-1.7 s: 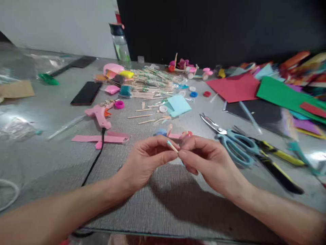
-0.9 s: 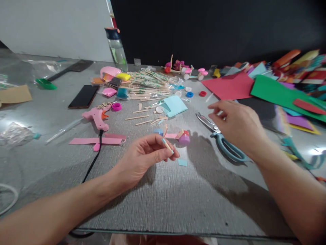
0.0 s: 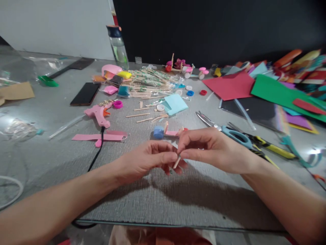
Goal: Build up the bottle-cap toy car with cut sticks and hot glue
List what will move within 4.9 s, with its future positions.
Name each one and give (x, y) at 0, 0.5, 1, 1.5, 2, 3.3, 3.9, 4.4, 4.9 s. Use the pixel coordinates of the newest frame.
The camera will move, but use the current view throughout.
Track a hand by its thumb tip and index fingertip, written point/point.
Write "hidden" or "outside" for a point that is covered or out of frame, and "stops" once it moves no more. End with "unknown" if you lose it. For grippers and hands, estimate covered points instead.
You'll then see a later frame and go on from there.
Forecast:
short wooden stick with teal tips: (177, 163) (187, 148) (188, 149) (194, 161) (190, 163) (186, 164) (186, 161) (184, 161) (186, 157)
left hand: (182, 157)/(184, 164) (179, 198)/(181, 183) (176, 191)/(180, 199) (183, 157)/(179, 159) (184, 167)/(183, 161) (179, 165)/(182, 161) (177, 163)/(181, 158) (177, 163)/(183, 159) (180, 163)/(181, 155)
right hand: (179, 155)/(182, 160) (191, 144)/(193, 147) (193, 144)/(195, 148) (203, 163)/(202, 163) (199, 161)/(200, 163) (196, 161)/(197, 166) (196, 159)/(199, 166) (194, 160)/(196, 165) (194, 157)/(196, 162)

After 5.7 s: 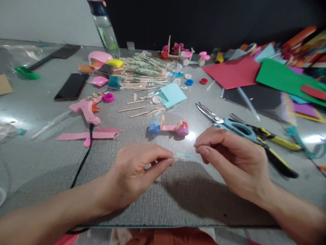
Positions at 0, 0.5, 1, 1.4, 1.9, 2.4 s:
short wooden stick with teal tips: (181, 157) (145, 108) (10, 55) outside outside hidden
pink hot glue gun: (87, 108) (87, 108) (87, 108) (87, 108) (75, 113) (158, 83)
left hand: (171, 160)/(174, 163) (139, 116)/(143, 120) (15, 66)/(30, 89) outside unknown
right hand: (200, 148)/(198, 151) (214, 118)/(218, 118) (195, 96)/(195, 103) (109, 102)/(114, 101) (69, 121)/(73, 111) (155, 84)/(156, 92)

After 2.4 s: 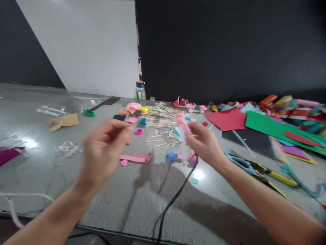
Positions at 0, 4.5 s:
short wooden stick with teal tips: (133, 125) (158, 137)
pink hot glue gun: (183, 128) (230, 137)
left hand: (132, 127)/(131, 132) (156, 137)/(156, 139)
right hand: (184, 129)/(182, 132) (232, 136)/(210, 142)

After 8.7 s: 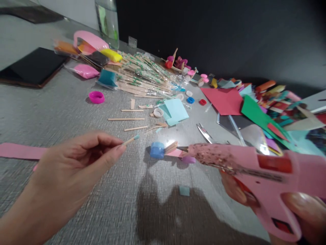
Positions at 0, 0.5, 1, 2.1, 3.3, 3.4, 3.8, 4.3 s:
short wooden stick with teal tips: (130, 141) (131, 140) (71, 125) (95, 131) hidden hidden hidden (195, 148)
pink hot glue gun: hidden (266, 164) (255, 151) (245, 163) (43, 101) (23, 104) (22, 113) (22, 112)
left hand: (125, 149)/(122, 144) (126, 149)/(126, 147) (64, 139)/(69, 138) (89, 144)/(92, 143) unknown

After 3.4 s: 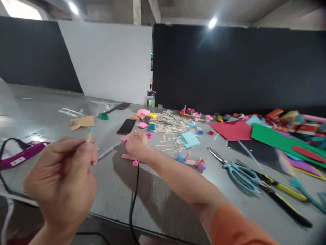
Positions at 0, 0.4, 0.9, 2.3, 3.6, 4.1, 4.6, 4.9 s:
short wooden stick with teal tips: (89, 136) (130, 134) (190, 146) (186, 150) (190, 155) (189, 156) stops
left hand: (97, 144)/(96, 144) (131, 142)/(131, 139) (191, 149)/(191, 152) (185, 149)/(185, 149) (187, 155)/(190, 153) (186, 155)/(189, 155) stops
right hand: (124, 143)/(127, 137) (138, 143)/(141, 149) (199, 143)/(201, 149) (203, 156)/(198, 158) (195, 150)/(196, 153) (192, 150)/(194, 153) stops

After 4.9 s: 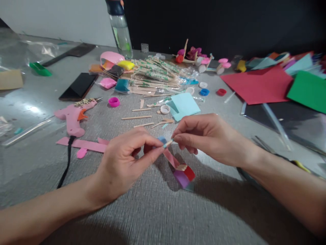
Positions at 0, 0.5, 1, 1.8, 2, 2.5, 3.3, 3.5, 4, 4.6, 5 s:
short wooden stick with teal tips: (168, 144) (168, 144) (167, 144) (165, 127) (165, 128) (169, 128) (172, 126) (172, 121) (176, 118) stops
bottle-cap toy car: (172, 160) (172, 160) (172, 160) (172, 160) (173, 162) (178, 150) (180, 150) (180, 144) (181, 140) stops
small light blue paper scrap: (190, 186) (190, 186) (190, 186) (190, 186) (190, 186) (190, 186) (190, 186) (190, 186) (183, 185) (174, 184) (174, 184)
left hand: (161, 147)/(163, 152) (161, 149)/(163, 155) (162, 148)/(163, 153) (155, 152)/(166, 137) (153, 152)/(164, 139) (158, 154)/(161, 142) (159, 153)/(168, 142) (162, 146)/(167, 137) (148, 126)/(153, 123) (146, 123)/(149, 123) (162, 151)/(169, 145)
right hand: (173, 138)/(176, 145) (173, 139)/(175, 146) (173, 140)/(174, 145) (200, 182)/(207, 173) (186, 187)/(197, 178) (200, 158)/(204, 146) (204, 167)/(206, 162) (204, 150)/(202, 144) (190, 194)/(187, 183) outside/(164, 227) (193, 186)/(184, 172)

